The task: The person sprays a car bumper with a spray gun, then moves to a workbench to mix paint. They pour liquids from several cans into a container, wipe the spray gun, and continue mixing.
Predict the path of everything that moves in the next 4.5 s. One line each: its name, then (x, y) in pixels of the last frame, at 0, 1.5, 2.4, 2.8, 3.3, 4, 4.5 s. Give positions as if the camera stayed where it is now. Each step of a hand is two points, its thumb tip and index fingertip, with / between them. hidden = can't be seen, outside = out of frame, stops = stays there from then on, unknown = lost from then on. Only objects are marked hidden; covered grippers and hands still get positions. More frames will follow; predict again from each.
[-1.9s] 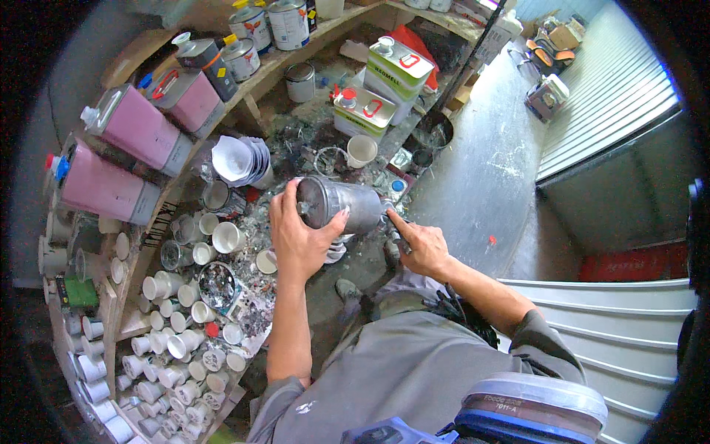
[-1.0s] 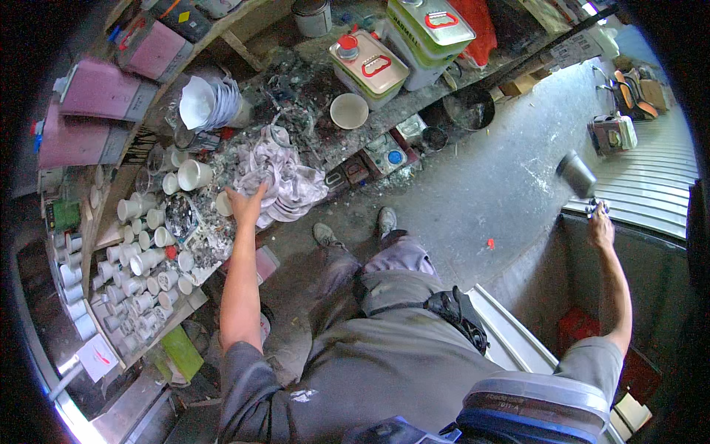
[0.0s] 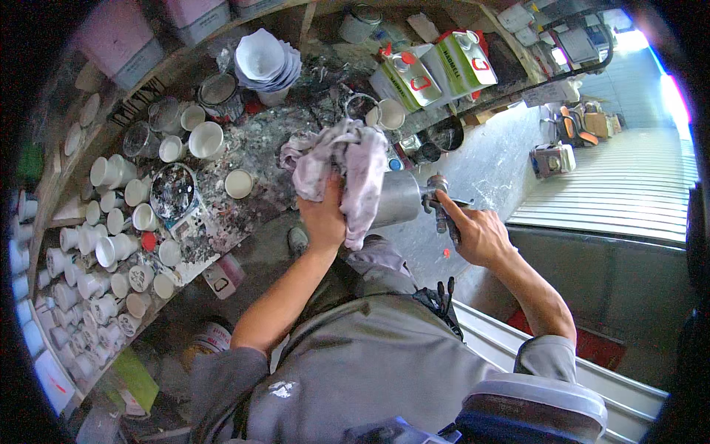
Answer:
spray gun with grey paint cup: (408, 200) (523, 185) (440, 162) (459, 173) (454, 165) (477, 168) (454, 166)
round grey paint cup lid: hidden (566, 149) (469, 123) (325, 159) (273, 160) (304, 151) (304, 151)
stained pale rag: (338, 172) (306, 159) (312, 166) stops
left hand: (330, 168)/(313, 157) (307, 178)/(299, 146) (484, 128)/(445, 97) (292, 159)/(311, 132) (250, 156)/(251, 162) (392, 169)/(362, 142) (381, 134)/(353, 117)
right hand: (462, 235)/(439, 190) (498, 229)/(495, 230) (452, 195)/(456, 162) (473, 200)/(473, 183) (479, 184)/(478, 179) (480, 199)/(481, 183) (454, 189)/(456, 176)

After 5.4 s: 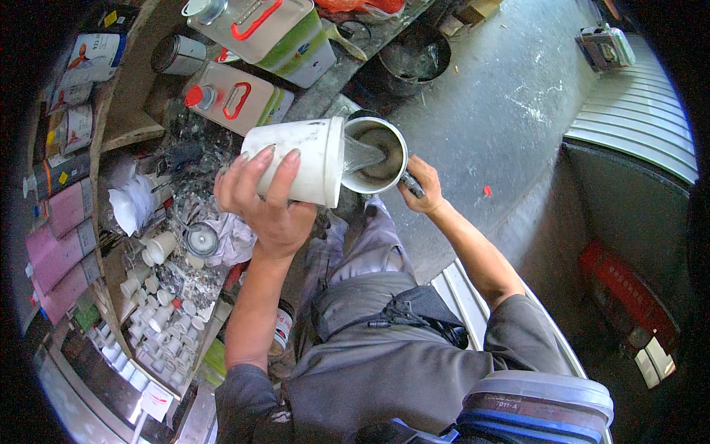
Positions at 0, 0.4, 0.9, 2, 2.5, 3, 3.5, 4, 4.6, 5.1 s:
spray gun with grey paint cup: (379, 161) (392, 162) (412, 133) (292, 217) (280, 206) (509, 151) (572, 140) (551, 123) (342, 238) (261, 291)
round grey paint cup lid: (201, 239) (201, 239) (201, 239) (202, 274) (200, 247) (472, 149) (536, 137) (522, 96) (363, 193) (234, 287)
stained pale rag: (225, 236) (225, 236) (225, 236) (225, 236) (225, 236) (225, 236) (226, 222) (233, 216) (222, 286) (187, 276)
white mixing cup: (294, 161) (315, 166) (239, 158) (232, 160) stops
left hand: (313, 173)/(299, 158) (329, 179)/(332, 163) (270, 156)/(237, 155) (223, 284)/(175, 251) (224, 262)/(189, 221) (270, 273)/(250, 242) (231, 239)/(192, 243) (224, 234)/(212, 232) (223, 321)/(205, 285) (197, 298)/(203, 276)
right hand: (401, 183)/(395, 155) (403, 186)/(397, 160) (413, 178)/(418, 153) (340, 240)/(315, 216) (336, 247)/(316, 214) (549, 175)/(541, 147) (601, 171)/(607, 155) (571, 171)/(579, 152) (405, 269)/(369, 230) (305, 326)/(275, 296)

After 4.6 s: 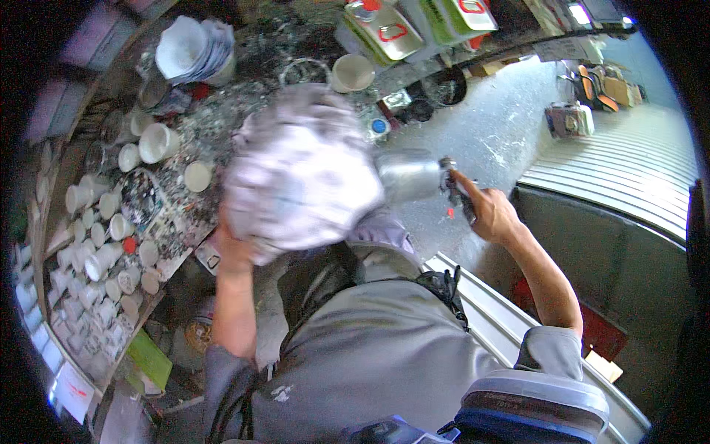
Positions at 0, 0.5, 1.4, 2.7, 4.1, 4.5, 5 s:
spray gun with grey paint cup: (419, 178) (347, 200) (432, 98) (488, 105) (461, 135) (437, 113) (446, 113)
round grey paint cup lid: (450, 145) (298, 194) outside (496, 72) (441, 111) (460, 83) (413, 107)
stained pale rag: (302, 178) (247, 151) (297, 154) (281, 131) stops
left hand: (272, 235)/(254, 181) (227, 200)/(257, 168) (321, 223)/(328, 186) (315, 168)/(296, 142) (504, 152)/(516, 70) (481, 91)/(442, 49) (438, 130)/(387, 71)
right hand: (473, 209)/(455, 170) (411, 238)/(379, 201) (404, 242)/(399, 239) (483, 148)/(484, 133) (484, 165)/(477, 138) (460, 156)/(461, 123) (472, 158)/(470, 129)

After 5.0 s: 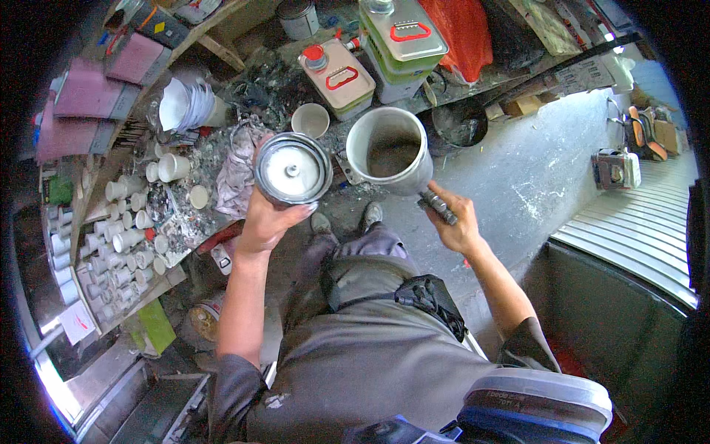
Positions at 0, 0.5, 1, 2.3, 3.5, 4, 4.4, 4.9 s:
spray gun with grey paint cup: (399, 161) (430, 165) (427, 185) (501, 235) (408, 209) (385, 233) (374, 236) (330, 223)
round grey paint cup lid: (292, 170) (320, 175) (310, 191) (391, 156) (249, 162) (243, 166) (238, 154) (209, 145)
stained pale rag: (238, 169) (238, 169) (238, 169) (238, 169) (238, 169) (238, 169) (238, 169) (254, 174)
left hand: (298, 195)/(278, 136) (343, 209)/(319, 141) (342, 218)/(314, 151) (395, 174)/(381, 138) (267, 171)/(242, 144) (264, 178)/(242, 150) (254, 165)/(236, 135) (264, 166)/(256, 147)
right hand: (428, 212)/(425, 179) (503, 218)/(481, 170) (515, 261)/(487, 197) (501, 278)/(512, 258) (399, 268)/(410, 242) (364, 288)/(382, 268) (354, 290)/(372, 271) (367, 285)/(352, 248)

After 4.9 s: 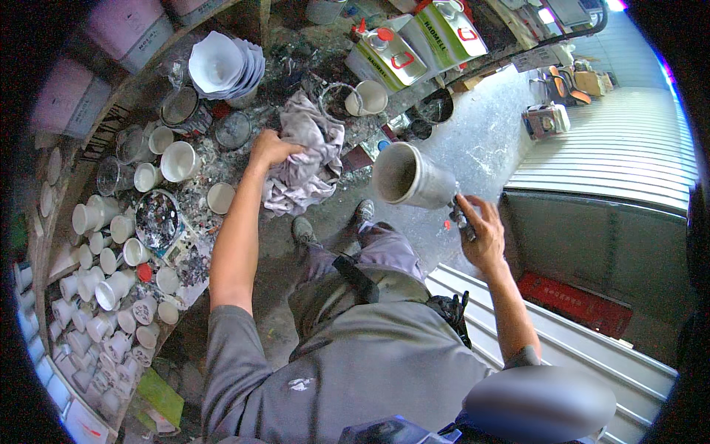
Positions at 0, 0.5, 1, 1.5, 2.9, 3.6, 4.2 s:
spray gun with grey paint cup: (422, 183) (462, 156) (454, 211) (469, 221) (549, 154) (480, 235) (492, 248)
stained pale rag: (305, 155) (337, 171) (355, 232) (385, 227) (432, 193) (425, 180) (426, 190)
left hand: (301, 150)/(278, 133) (315, 195)/(332, 171) (373, 215)/(378, 194) (412, 225)/(420, 218) (416, 186)/(420, 179) (445, 220)/(449, 213) (427, 218)/(429, 213)
right hand: (468, 225)/(458, 195) (518, 201)/(509, 161) (517, 260)/(490, 212) (532, 247)/(503, 218) (544, 219)/(537, 209) (504, 228)/(495, 208) (487, 238)/(480, 216)

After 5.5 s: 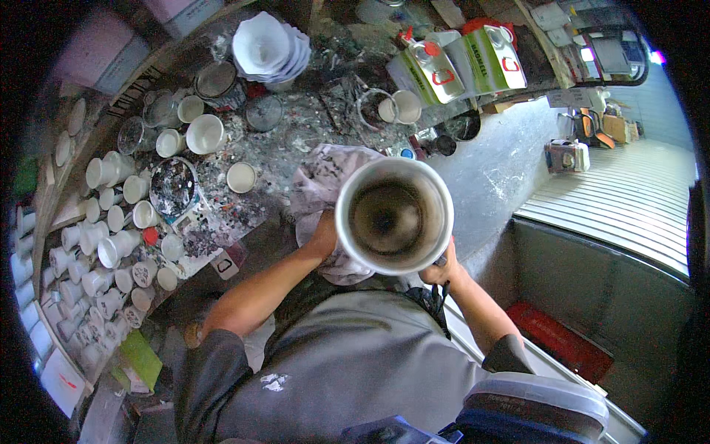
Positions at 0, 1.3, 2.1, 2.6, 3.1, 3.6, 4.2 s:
spray gun with grey paint cup: (394, 218) (388, 116) (408, 111) stops
stained pale rag: (327, 189) (317, 141) stops
clear plastic cup: hidden hidden hidden hidden hidden (38, 140) (61, 249)
left hand: (357, 211)/(360, 209) (273, 202)/(254, 188) (145, 153)/(142, 153) (151, 140)/(129, 128) (38, 155)/(35, 159) (43, 150)/(42, 151) (94, 260)/(80, 260)
right hand: (412, 256)/(404, 235) (368, 160)/(385, 141) (388, 265)/(391, 253) (388, 249)/(388, 240) (387, 245)/(387, 236) (373, 238)/(373, 229) (240, 233)/(237, 186)

